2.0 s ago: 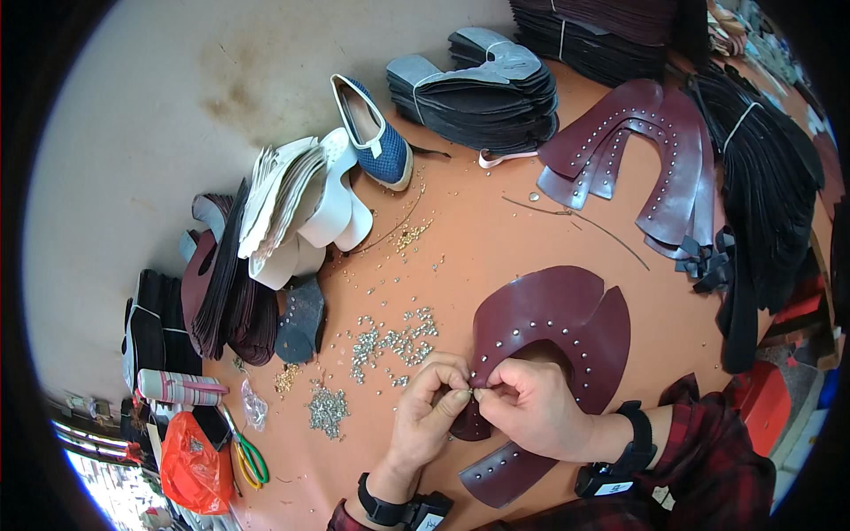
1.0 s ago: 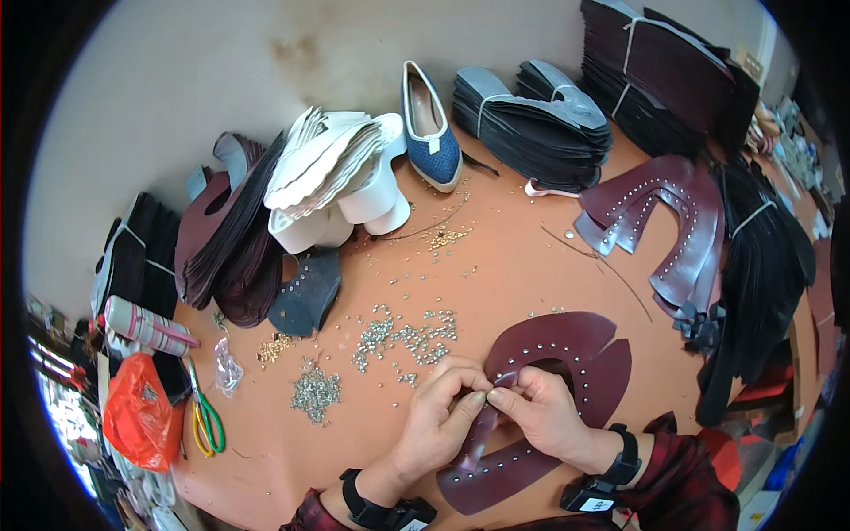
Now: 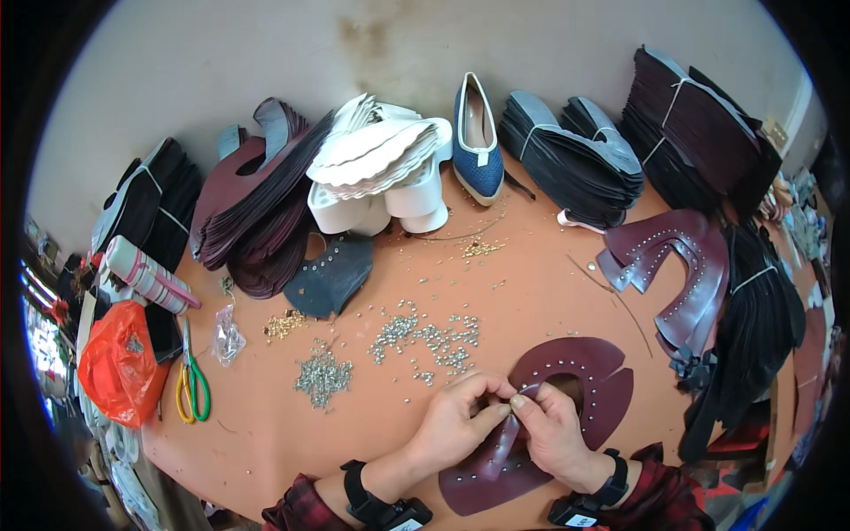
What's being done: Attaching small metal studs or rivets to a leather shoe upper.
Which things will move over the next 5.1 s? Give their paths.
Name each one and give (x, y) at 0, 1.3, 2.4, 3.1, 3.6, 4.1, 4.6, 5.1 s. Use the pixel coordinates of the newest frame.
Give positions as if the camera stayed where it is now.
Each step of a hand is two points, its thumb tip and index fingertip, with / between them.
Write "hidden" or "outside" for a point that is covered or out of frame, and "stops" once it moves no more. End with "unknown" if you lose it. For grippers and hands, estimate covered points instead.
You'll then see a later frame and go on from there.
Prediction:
burgundy studded leather shoe upper: (574, 361) (598, 341) (606, 349) (600, 356) stops
left hand: (504, 407)/(507, 393) (439, 377)/(442, 372) (506, 389)/(507, 388) (510, 397)/(502, 393) (504, 395)/(499, 392) (503, 397)/(500, 392) (501, 393)/(498, 392) (511, 394)/(500, 392)
right hand: (517, 395)/(515, 404) (574, 356)/(559, 349) (521, 390)/(510, 381) (509, 402)/(500, 393) (509, 401)/(504, 395) (514, 404)/(517, 403) (511, 398)/(503, 401) (513, 405)/(512, 407)

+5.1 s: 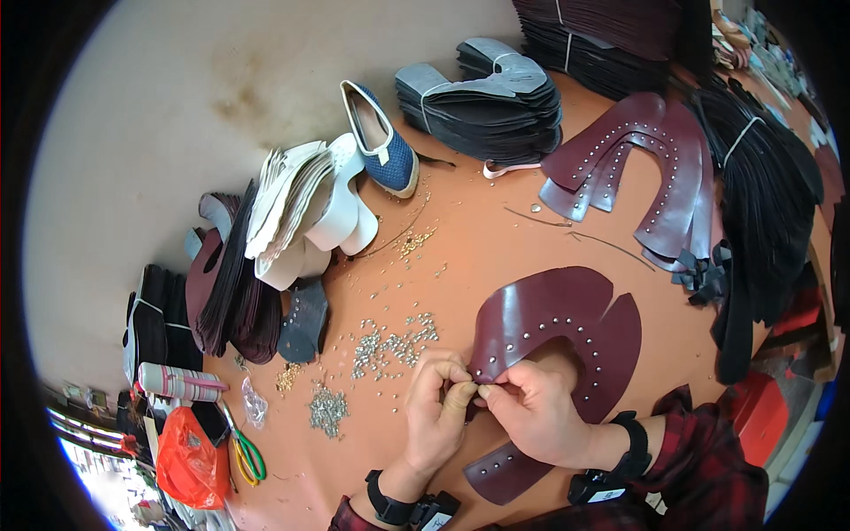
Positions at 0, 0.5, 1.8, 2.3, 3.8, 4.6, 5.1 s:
burgundy studded leather shoe upper: (568, 315) (551, 304) (570, 293) (561, 300) (564, 307) stops
left hand: (476, 382)/(465, 383) (409, 366)/(415, 359) (453, 393)/(447, 390) (464, 394)/(458, 391) (467, 396)/(459, 398) (464, 387)/(463, 382) (464, 387)/(461, 382)
right hand: (486, 390)/(489, 392) (504, 357)/(488, 347) (496, 359)/(493, 357) (483, 389)/(473, 394) (480, 399)/(470, 399) (483, 396)/(490, 399) (483, 388)/(477, 391)

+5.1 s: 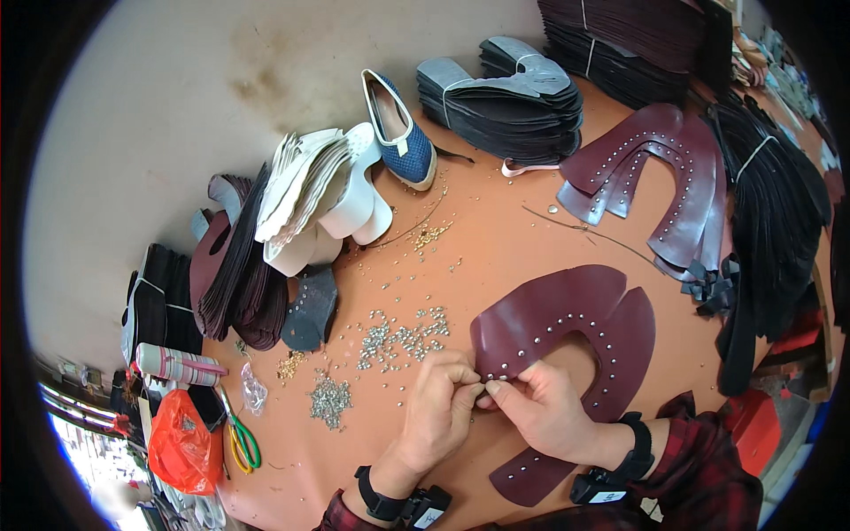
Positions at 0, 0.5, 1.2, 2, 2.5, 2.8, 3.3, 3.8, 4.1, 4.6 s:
burgundy studded leather shoe upper: (575, 311) (577, 301) (585, 295) (583, 302) (579, 307) (578, 308) (580, 309) (580, 308) (578, 310) (572, 307)
left hand: (474, 384)/(472, 378) (429, 368)/(424, 362) (473, 421)/(469, 415) (480, 380)/(476, 378) (476, 382)/(468, 382) (478, 384)/(468, 385) (479, 381)/(469, 384) (476, 378)/(470, 379) (476, 381)/(471, 380) (481, 371)/(480, 368)
right hand: (493, 385)/(486, 388) (509, 352)/(503, 353) (520, 336)/(507, 340) (497, 380)/(486, 375) (494, 388)/(488, 384) (495, 388)/(499, 395) (495, 388)/(499, 395) (496, 389)/(498, 393) (499, 390)/(496, 391) (495, 381)/(485, 382)

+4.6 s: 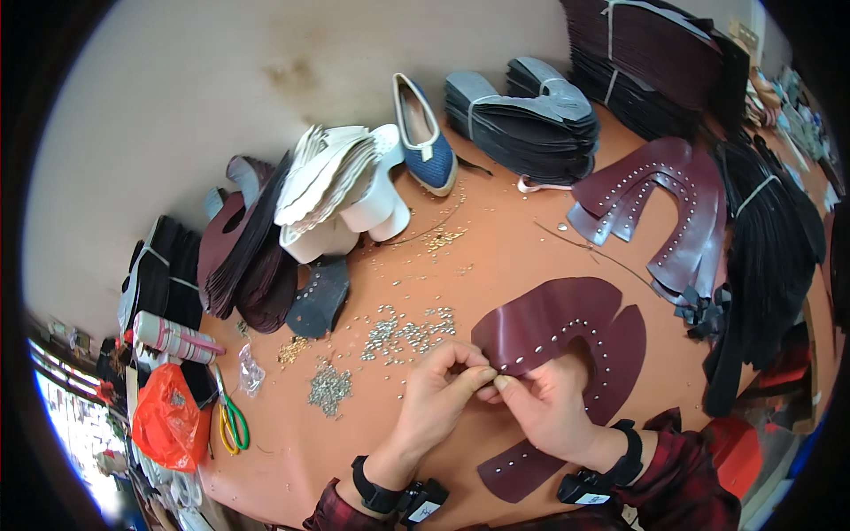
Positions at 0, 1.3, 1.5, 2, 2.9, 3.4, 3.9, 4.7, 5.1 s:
burgundy studded leather shoe upper: (575, 316) (585, 293) (590, 295) (592, 306) stops
left hand: (486, 368)/(485, 366) (451, 375)/(446, 371) (451, 374)/(445, 370) (478, 376)/(476, 369) (484, 379)/(480, 377) (486, 377)/(478, 373) (485, 377)/(479, 371) (487, 378)/(479, 373) (482, 371)/(482, 370)
right hand: (498, 378)/(488, 379) (534, 333)/(522, 335) (526, 340)/(515, 334) (506, 363)/(495, 362) (498, 385)/(489, 377) (494, 386)/(491, 379) (494, 384)/(489, 380) (494, 385)/(489, 377) (494, 386)/(497, 382)

